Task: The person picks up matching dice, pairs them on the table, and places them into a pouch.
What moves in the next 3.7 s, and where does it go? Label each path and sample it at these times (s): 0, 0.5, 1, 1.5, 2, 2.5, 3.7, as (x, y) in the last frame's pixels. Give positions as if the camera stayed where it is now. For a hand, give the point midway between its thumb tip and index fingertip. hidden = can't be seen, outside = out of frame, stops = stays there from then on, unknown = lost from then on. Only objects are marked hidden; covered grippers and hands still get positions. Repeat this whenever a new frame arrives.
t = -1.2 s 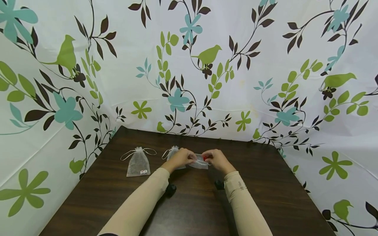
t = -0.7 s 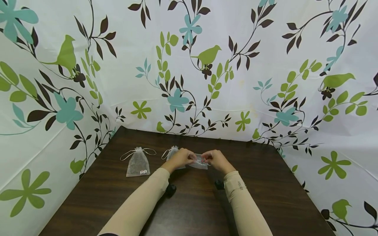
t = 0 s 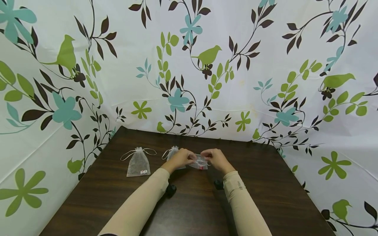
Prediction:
pair of red dice: (201, 168) (202, 168) (200, 168) (200, 167) (200, 166) (196, 161) (198, 167)
left hand: (195, 163) (195, 163) (194, 163) (194, 163) (194, 159) (195, 153) (190, 149)
right hand: (202, 159) (199, 160) (199, 160) (204, 162) (207, 163) (211, 155) (212, 151)

